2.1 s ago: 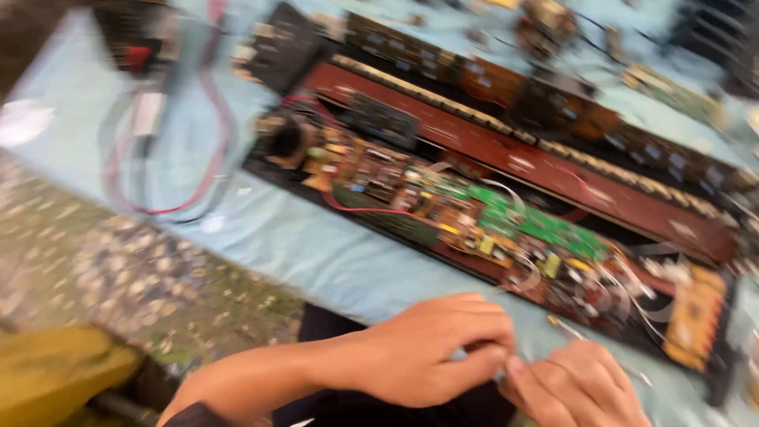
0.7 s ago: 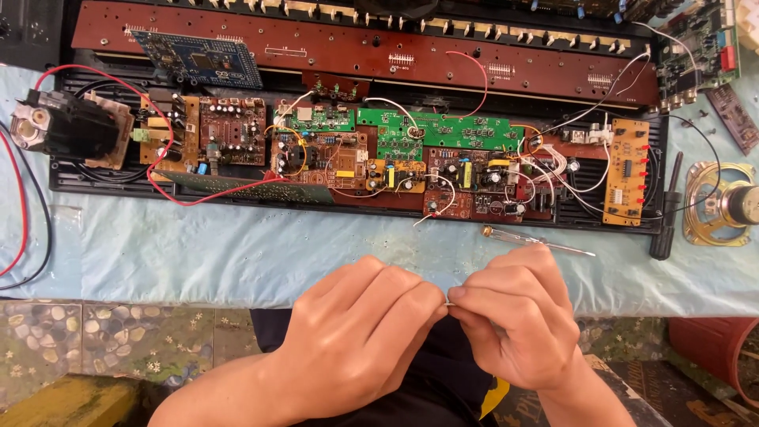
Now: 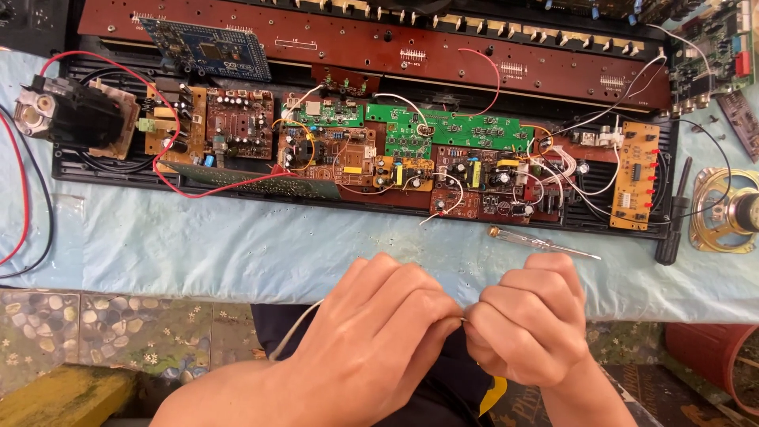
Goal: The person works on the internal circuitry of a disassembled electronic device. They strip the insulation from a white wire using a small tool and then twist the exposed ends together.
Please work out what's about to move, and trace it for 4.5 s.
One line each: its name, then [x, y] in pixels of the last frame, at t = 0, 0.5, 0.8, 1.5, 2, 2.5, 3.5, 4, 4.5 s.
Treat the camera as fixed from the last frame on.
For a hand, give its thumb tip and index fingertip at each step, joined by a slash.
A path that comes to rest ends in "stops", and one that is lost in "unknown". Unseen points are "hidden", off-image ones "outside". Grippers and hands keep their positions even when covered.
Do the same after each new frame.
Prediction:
short white wire: [296, 326] [316, 335] [313, 339] [441, 299] [471, 306] [473, 306] [529, 281] [563, 314] [598, 308]
left hand: [451, 311]/[446, 318] [450, 328]/[459, 313] [461, 323]/[462, 307] [423, 304]/[426, 289] [415, 310]/[406, 308] [412, 307]/[418, 304] [423, 309]/[414, 323] [432, 322]/[401, 349] [415, 358]/[403, 365]
right hand: [472, 315]/[474, 307] [490, 321]/[480, 323] [498, 301]/[484, 327] [445, 298]/[442, 291] [469, 297]/[454, 300] [443, 303]/[435, 306] [440, 314]/[446, 317] [463, 353]/[471, 349] [445, 368]/[459, 368]

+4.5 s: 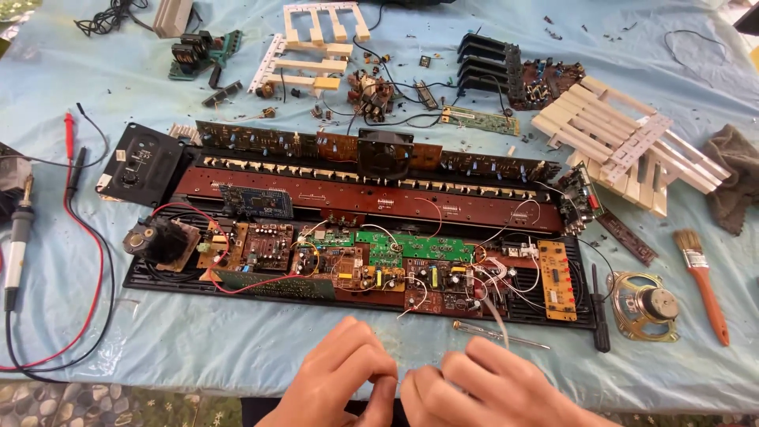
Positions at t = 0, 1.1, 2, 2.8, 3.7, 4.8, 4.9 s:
short white wire: [502, 330] [435, 348] [327, 330] [325, 333] [445, 385] [437, 381] [436, 379]
left hand: [393, 368]/[386, 382] [425, 366]/[421, 339] [420, 356]/[410, 364] [422, 357]/[410, 376] [424, 368]/[422, 377] [421, 363]/[414, 383] [426, 363]/[420, 380]
right hand: [414, 380]/[426, 386] [432, 350]/[433, 346] [443, 364]/[441, 362] [445, 377]/[445, 370] [458, 387]/[452, 383] [436, 377]/[447, 376] [437, 380]/[446, 374]

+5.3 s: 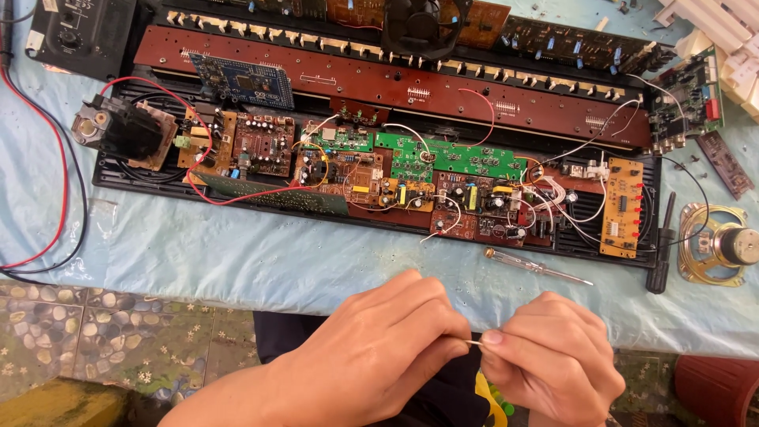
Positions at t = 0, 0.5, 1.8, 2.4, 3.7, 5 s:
left hand: [461, 341]/[455, 339] [461, 326]/[452, 336] [452, 303]/[430, 337] [456, 325]/[443, 342] [461, 335]/[439, 353] [414, 396]/[423, 370]
right hand: [488, 345]/[491, 332] [490, 342]/[496, 335] [472, 332]/[486, 321] [481, 325]/[496, 323] [488, 332]/[487, 338] unknown

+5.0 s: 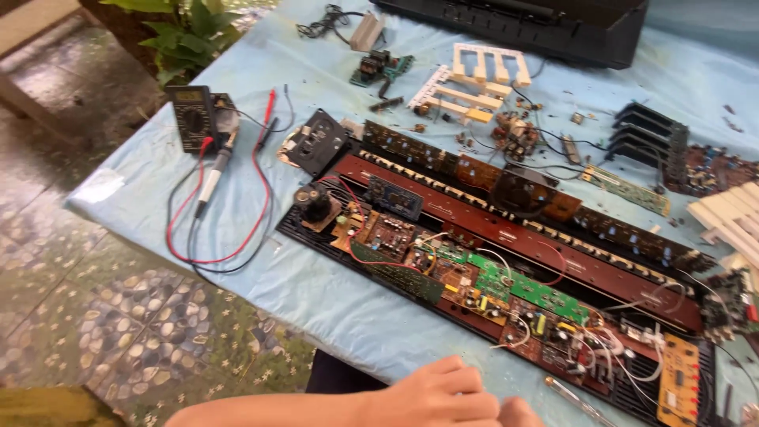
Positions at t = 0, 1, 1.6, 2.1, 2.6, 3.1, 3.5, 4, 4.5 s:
short white wire: hidden [396, 426] [546, 405] [548, 411] [553, 403] [549, 405] [545, 407] [540, 410] [539, 410]
left hand: outside [512, 418]/[521, 420] [531, 394]/[529, 402] [538, 392]/[537, 399] [546, 383]/[542, 398] [544, 382]/[543, 395] [541, 385]/[539, 400] [535, 391]/[532, 403] [534, 393]/[530, 403]

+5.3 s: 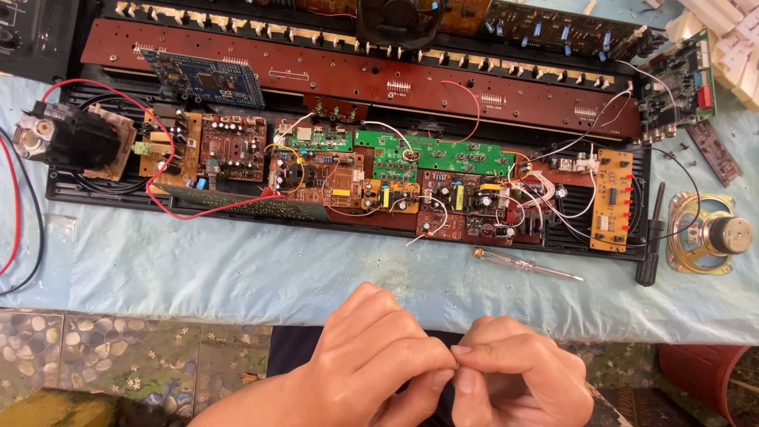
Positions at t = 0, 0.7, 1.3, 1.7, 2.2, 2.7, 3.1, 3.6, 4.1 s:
short white wire: [455, 359] [462, 382] [460, 385] [459, 373] [463, 382] [430, 373] [430, 352] [452, 320] [369, 339]
left hand: [443, 361]/[445, 359] [446, 379]/[454, 374] [438, 384]/[453, 382] [446, 373]/[454, 374] [447, 379]/[454, 372] [405, 377]/[417, 374] [410, 356]/[421, 351] [436, 337]/[437, 324] [403, 309]/[406, 302]
right hand: [463, 361]/[459, 352] [466, 381]/[466, 366] [458, 391]/[460, 373] [460, 382]/[459, 369] [471, 379]/[464, 372] [468, 368]/[463, 361] [461, 365]/[459, 354] [440, 365]/[444, 370] [460, 378]/[464, 372]

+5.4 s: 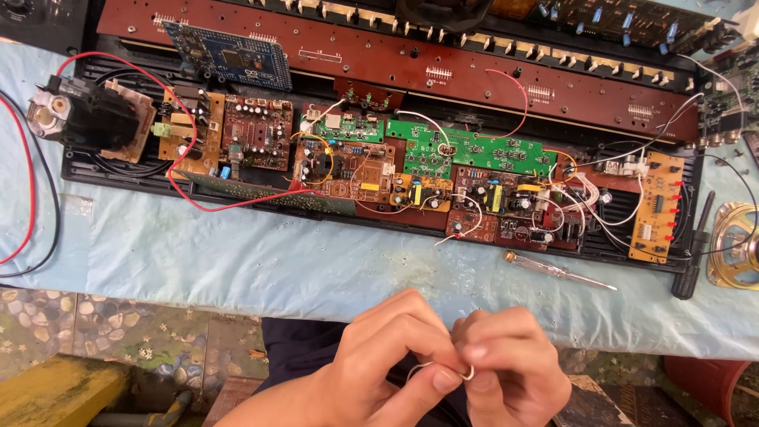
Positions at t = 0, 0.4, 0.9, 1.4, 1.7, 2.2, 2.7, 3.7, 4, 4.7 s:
short white wire: [425, 366] [473, 373] [495, 398] [495, 416] [495, 419] [482, 415] [477, 298] [484, 283] [482, 280] [482, 276]
clear tester screwdriver with brass cap: [560, 273] [560, 273] [560, 273] [560, 273] [560, 273] [560, 273] [560, 273] [585, 294] [573, 294] [572, 295]
left hand: [453, 368]/[456, 360] [456, 368]/[460, 359] [480, 399]/[480, 384] [480, 411]/[474, 398] [480, 412]/[473, 400] [467, 412]/[463, 398] [457, 294]/[461, 301] [463, 295]/[472, 285] [464, 293]/[472, 283] [464, 288]/[472, 278]
right hand: [485, 374]/[481, 344] [480, 369]/[482, 364] [496, 395]/[503, 387] [496, 413]/[505, 405] [490, 417]/[504, 408] [512, 406]/[525, 404] [576, 275]/[573, 271] [669, 327]/[570, 307] [647, 330]/[558, 306] [639, 329]/[550, 306]

